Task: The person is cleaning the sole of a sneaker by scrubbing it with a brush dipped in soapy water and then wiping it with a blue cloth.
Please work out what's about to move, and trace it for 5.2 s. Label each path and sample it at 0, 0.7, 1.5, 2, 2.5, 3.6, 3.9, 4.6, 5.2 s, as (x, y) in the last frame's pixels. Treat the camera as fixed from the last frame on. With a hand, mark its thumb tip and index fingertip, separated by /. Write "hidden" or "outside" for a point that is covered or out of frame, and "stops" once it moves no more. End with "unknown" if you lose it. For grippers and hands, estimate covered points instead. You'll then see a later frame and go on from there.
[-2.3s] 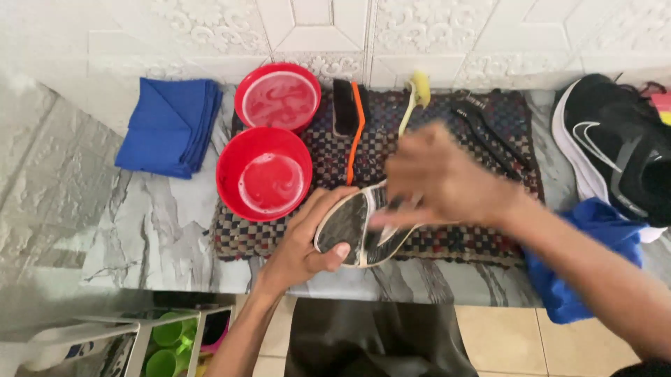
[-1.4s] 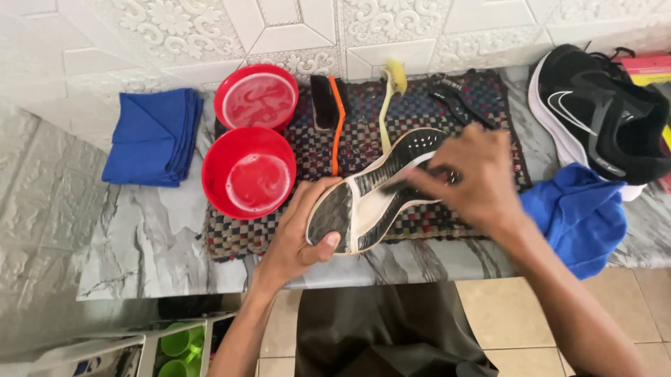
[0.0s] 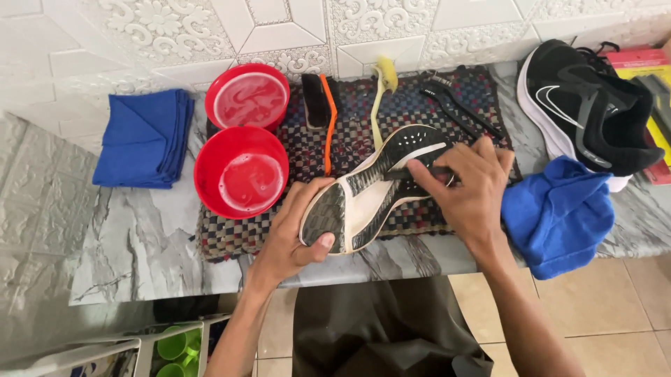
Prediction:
black sneaker with black and white sole: (377, 191) (373, 190) (364, 197) (365, 197) (369, 192) stops
small black brush: (424, 173) (392, 187) (379, 196) (380, 202) (390, 192) (405, 183) (395, 199) (410, 163) (400, 174)
right hand: (408, 164)/(440, 182) (376, 178)/(408, 189) (347, 208)/(378, 192) (348, 226)/(381, 204) (364, 198)/(395, 191) (389, 176)/(420, 175) (385, 198)/(429, 204) (394, 164)/(420, 156) (389, 165)/(417, 169)

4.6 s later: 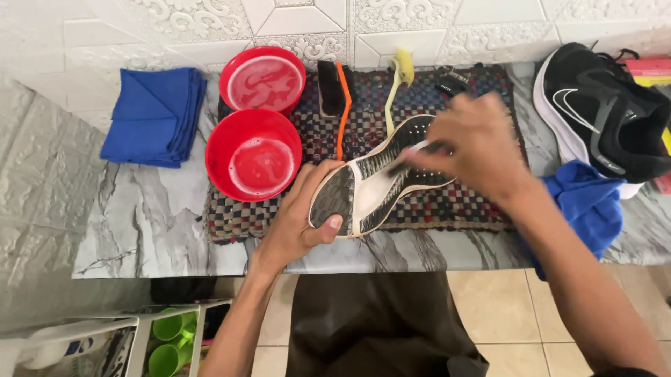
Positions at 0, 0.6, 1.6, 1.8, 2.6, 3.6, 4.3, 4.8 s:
small black brush: (424, 155) (413, 165) (400, 181) (393, 186) (427, 150) (474, 102) (464, 118) (464, 118)
right hand: (407, 155)/(435, 148) (402, 156)/(430, 162) (389, 168)/(418, 179) (377, 181)/(412, 186) (409, 147)/(443, 146) (492, 107)/(489, 98) (508, 254)/(552, 196) (561, 191)/(566, 193)

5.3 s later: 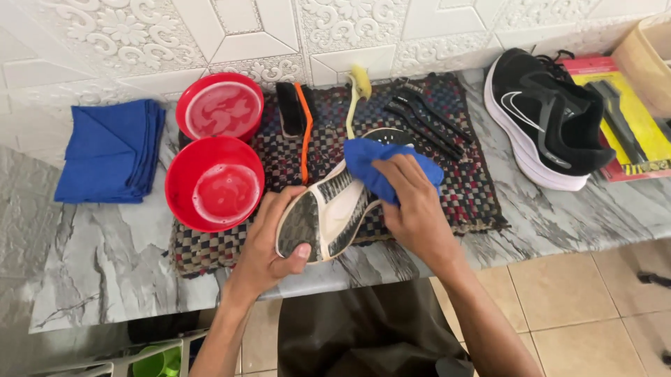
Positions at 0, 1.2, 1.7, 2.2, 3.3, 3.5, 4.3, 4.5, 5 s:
blue microfiber cloth: (388, 168) (380, 224) (353, 241) (335, 195) (351, 232) (350, 252) (353, 258) (343, 234) (387, 243)
right hand: (389, 189)/(373, 167) (385, 199)/(379, 185) (367, 249)/(353, 240) (341, 218)/(314, 199) (355, 262)/(330, 239) (378, 284)/(333, 263) (380, 284)/(343, 268) (381, 254)/(345, 233) (423, 206)/(413, 191)

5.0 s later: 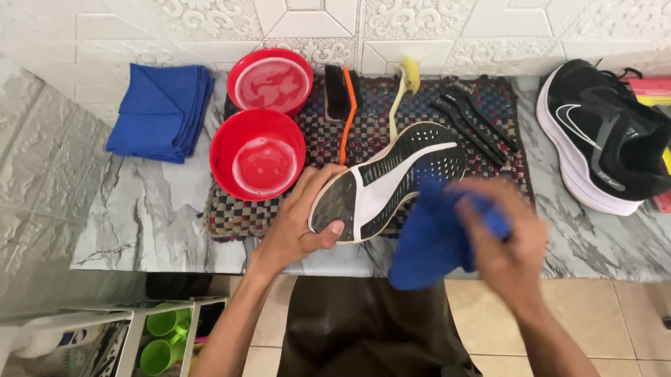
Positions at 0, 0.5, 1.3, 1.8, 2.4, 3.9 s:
blue microfiber cloth: (440, 230) (390, 226) (415, 249) (465, 171) (465, 176) (446, 174)
left hand: (344, 223)/(344, 174) (353, 236)/(351, 182) (347, 230)/(345, 179) (343, 228)/(342, 170) (350, 238)/(346, 176) (354, 238)/(349, 176)
right hand: (467, 205)/(458, 188) (380, 242)/(366, 224) (414, 222)/(402, 207) (437, 168)/(426, 148) (467, 129)/(472, 110) (403, 179)/(402, 158)

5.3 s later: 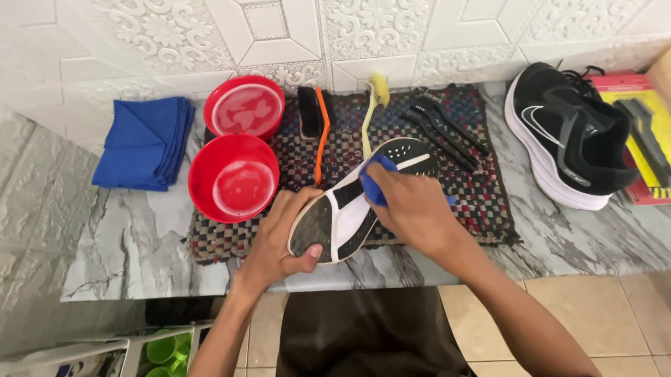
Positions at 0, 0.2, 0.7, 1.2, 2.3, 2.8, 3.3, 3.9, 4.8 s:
black sneaker with black and white sole: (362, 202) (365, 197) (367, 203) (365, 195) (356, 191) (356, 194) (350, 193) (348, 191) (342, 199)
small black brush: (440, 138) (440, 138) (440, 138) (440, 138) (440, 138) (439, 136) (436, 122) (379, 75) (249, 142)
blue microfiber cloth: (382, 178) (406, 228) (398, 212) (388, 221) (542, 178) (549, 198) stops
left hand: (325, 250)/(318, 191) (326, 252)/(321, 192) (330, 258)/(322, 198) (323, 247)/(313, 188) (313, 236)/(294, 181) (348, 273)/(320, 202) (340, 261)/(304, 186) (341, 259)/(304, 187) (337, 263)/(304, 188)
right hand: (373, 196)/(370, 177) (398, 232)/(387, 215) (384, 234)/(379, 205) (364, 243)/(359, 208) (502, 172)/(526, 155) (446, 130)/(456, 131) (439, 128)/(450, 125) (400, 86)/(396, 73) (257, 137)/(254, 130)

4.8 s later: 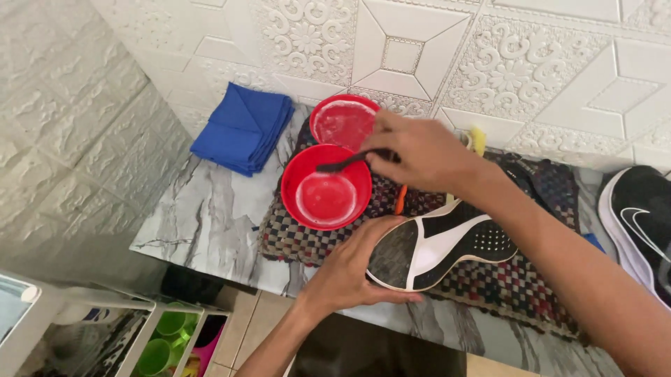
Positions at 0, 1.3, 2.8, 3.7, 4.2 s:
small black brush: (356, 159) (480, 241) (457, 247) (455, 269) (447, 289)
right hand: (367, 158)/(361, 149) (464, 253)/(475, 245) (447, 256)/(449, 241) (447, 265)/(453, 265) (440, 289)/(452, 291)

